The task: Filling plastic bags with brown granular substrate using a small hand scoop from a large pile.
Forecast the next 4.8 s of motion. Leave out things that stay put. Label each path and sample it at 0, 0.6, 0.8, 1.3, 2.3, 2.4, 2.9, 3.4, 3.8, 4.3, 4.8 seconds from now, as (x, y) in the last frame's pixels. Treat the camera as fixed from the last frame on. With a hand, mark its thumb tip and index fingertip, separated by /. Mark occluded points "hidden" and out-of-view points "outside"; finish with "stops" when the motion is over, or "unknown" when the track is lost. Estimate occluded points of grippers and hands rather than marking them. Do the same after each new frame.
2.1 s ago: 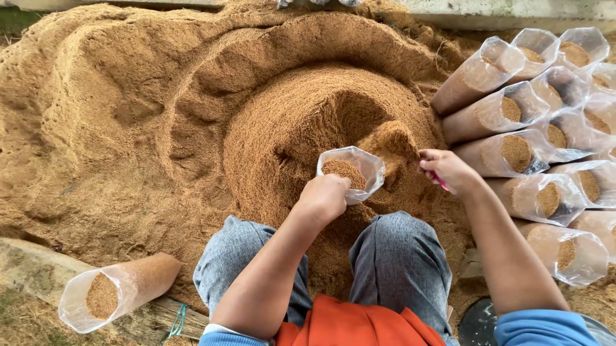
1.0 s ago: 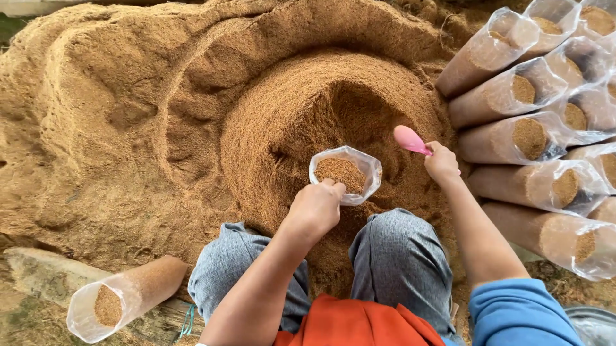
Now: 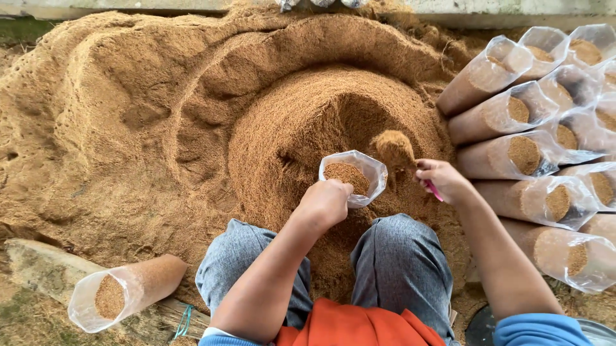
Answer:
pink plastic scoop: (407, 161) (374, 166) (398, 146) (399, 196) (398, 145) (388, 153) (404, 137) (392, 184) (394, 187) (403, 147) (395, 145)
right hand: (420, 174)/(413, 164) (393, 180)/(385, 165) (410, 166)/(407, 149) (406, 216)/(405, 207) (414, 168)/(407, 150) (404, 172)/(397, 153) (415, 158)/(414, 142) (402, 197)/(398, 189) (401, 202)/(400, 193) (415, 167)/(410, 150) (411, 167)/(405, 152)

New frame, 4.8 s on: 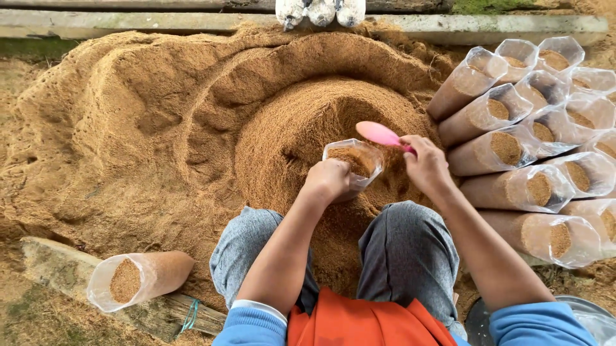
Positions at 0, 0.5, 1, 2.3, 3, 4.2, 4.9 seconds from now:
pink plastic scoop: (390, 138) (395, 184) stops
left hand: (350, 177)/(346, 178) (346, 164)/(338, 163) (336, 169)/(336, 161) (335, 169)/(335, 173) (335, 170)/(336, 173) (336, 169)/(334, 169) (337, 174)/(333, 168)
right hand: (405, 154)/(399, 141) (373, 158)/(376, 154) (378, 155)/(379, 156) (339, 168)/(338, 172) (340, 158)/(336, 157) (350, 163)/(350, 168) (342, 176)/(352, 180)

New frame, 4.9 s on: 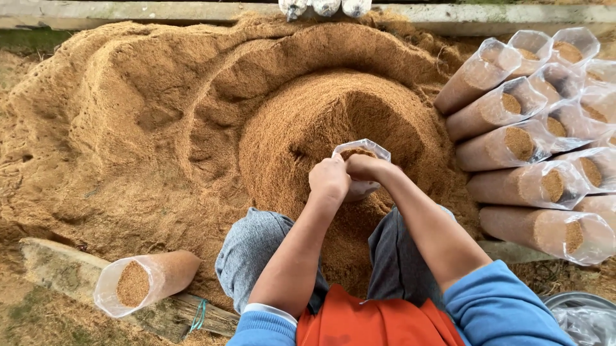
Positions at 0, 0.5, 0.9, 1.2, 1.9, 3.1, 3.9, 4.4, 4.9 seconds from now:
pink plastic scoop: (398, 178) (398, 178) (398, 178) (398, 178) (398, 178) (417, 162) (391, 185) (404, 147) (378, 153)
right hand: (344, 171)/(354, 175) (358, 161)/(361, 170) (345, 152)/(341, 156) (348, 172)/(349, 178) (370, 138)/(363, 140) (419, 177)/(420, 173) (398, 198)/(394, 190) (414, 161)/(407, 154) (393, 170)/(388, 157)

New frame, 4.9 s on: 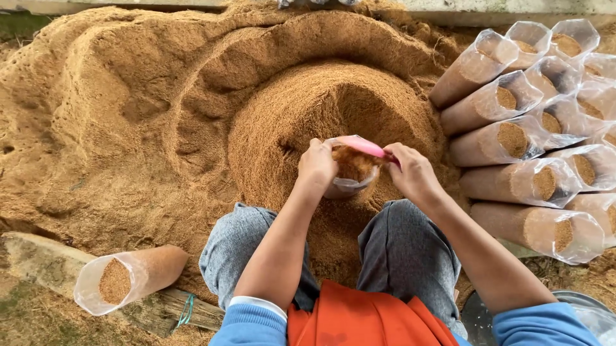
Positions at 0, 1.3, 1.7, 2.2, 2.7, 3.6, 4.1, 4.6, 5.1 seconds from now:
pink plastic scoop: (373, 150) (384, 174) (396, 140) (369, 148) (403, 104) (410, 164) (389, 181) (407, 141) (376, 140)
left hand: (327, 162)/(331, 149) (343, 189)/(339, 194) (344, 185)/(344, 189) (344, 180)/(346, 182) (340, 182)/(342, 187) (337, 182)/(336, 190) (333, 182)/(336, 187) (339, 181)/(343, 184) (343, 181)/(346, 182)
right hand: (388, 166)/(384, 153) (391, 183)/(391, 179) (410, 149)/(405, 144) (380, 162)/(378, 150) (414, 119)/(411, 109) (413, 178)/(410, 174) (396, 191)/(395, 185) (420, 157)/(413, 149) (391, 162)/(386, 145)

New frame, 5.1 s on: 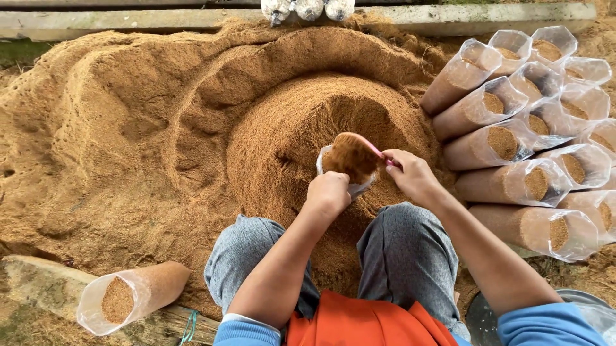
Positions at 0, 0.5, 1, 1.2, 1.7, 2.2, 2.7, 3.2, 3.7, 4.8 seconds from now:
pink plastic scoop: (371, 149) (397, 147) (389, 192) stops
left hand: (341, 191)/(344, 192) (339, 191)/(339, 192) (316, 168)/(319, 172) (317, 160)/(318, 166) (322, 163)/(323, 165) (333, 171)/(325, 159) (323, 168)/(327, 159) (324, 173)/(326, 161) (324, 176)/(320, 157) (328, 180)/(319, 156)
right hand: (386, 170)/(380, 154) (409, 163)/(408, 152) (367, 151)/(363, 149) (365, 157)/(361, 152) (366, 157)/(363, 153) (367, 167)/(373, 156) (377, 157)/(372, 154) (373, 161)/(369, 158) (373, 168)/(374, 153) (375, 166)/(371, 141)

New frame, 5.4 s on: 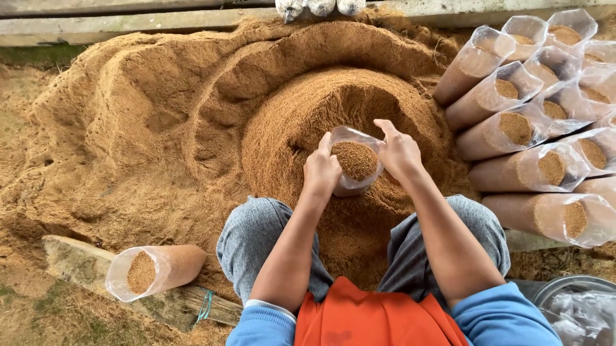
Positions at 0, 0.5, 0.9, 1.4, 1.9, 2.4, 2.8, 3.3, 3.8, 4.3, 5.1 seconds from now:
pink plastic scoop: (398, 176) (398, 176) (398, 176) (398, 176) (398, 176) (398, 176) (398, 176) (394, 189) (432, 175) (396, 181) (398, 127)
left hand: (332, 156)/(329, 134) (330, 153)/(325, 133) (332, 156)/(328, 136) (330, 154)/(329, 136) (330, 154)/(328, 133) (331, 152)/(324, 131) (323, 142)/(324, 129) (326, 141)/(329, 132) (329, 142)/(333, 133) (351, 158)/(348, 147) (358, 189)/(360, 189)
right hand: (380, 144)/(376, 122) (382, 142)/(381, 120) (384, 146)/(383, 123) (383, 145)/(378, 121) (383, 144)/(377, 122) (389, 135)/(391, 116) (422, 171)/(419, 168) (394, 204)/(397, 200) (430, 190)/(429, 186) (404, 191)/(403, 187) (416, 143)/(408, 134)

